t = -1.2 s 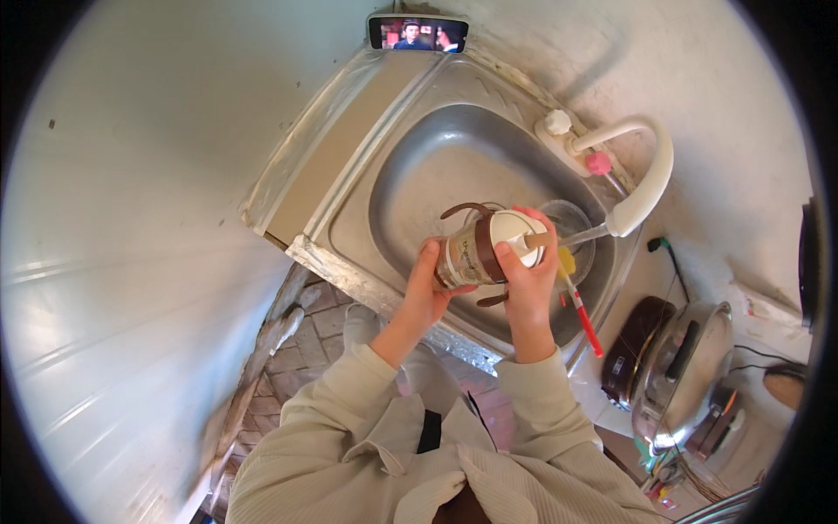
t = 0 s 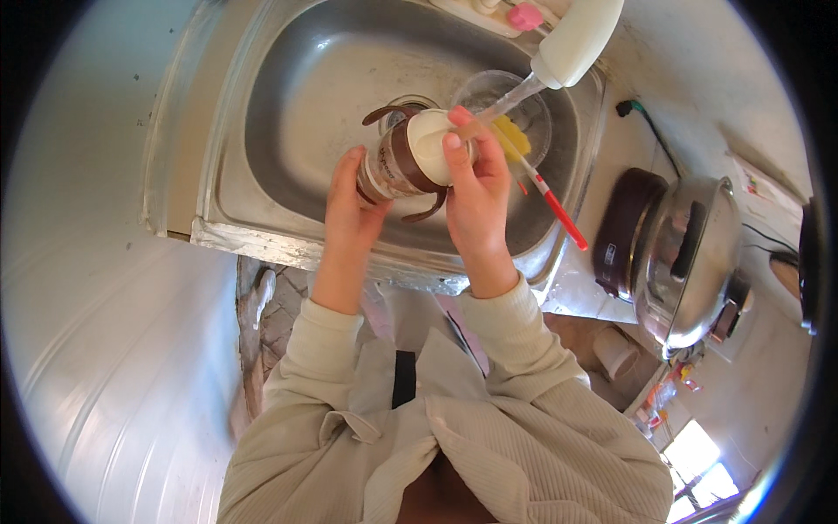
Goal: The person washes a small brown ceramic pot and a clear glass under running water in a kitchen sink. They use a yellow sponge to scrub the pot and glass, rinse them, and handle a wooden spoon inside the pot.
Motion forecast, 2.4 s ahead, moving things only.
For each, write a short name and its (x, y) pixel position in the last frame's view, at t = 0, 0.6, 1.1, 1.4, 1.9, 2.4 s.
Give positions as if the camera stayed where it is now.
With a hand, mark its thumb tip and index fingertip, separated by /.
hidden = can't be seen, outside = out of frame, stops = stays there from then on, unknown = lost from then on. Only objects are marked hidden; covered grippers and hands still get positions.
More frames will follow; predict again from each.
right hand: (450, 139)/(448, 122) (461, 132)/(455, 116) (463, 132)/(456, 115) (464, 133)/(458, 116) (463, 133)/(458, 118) (477, 133)/(467, 112)

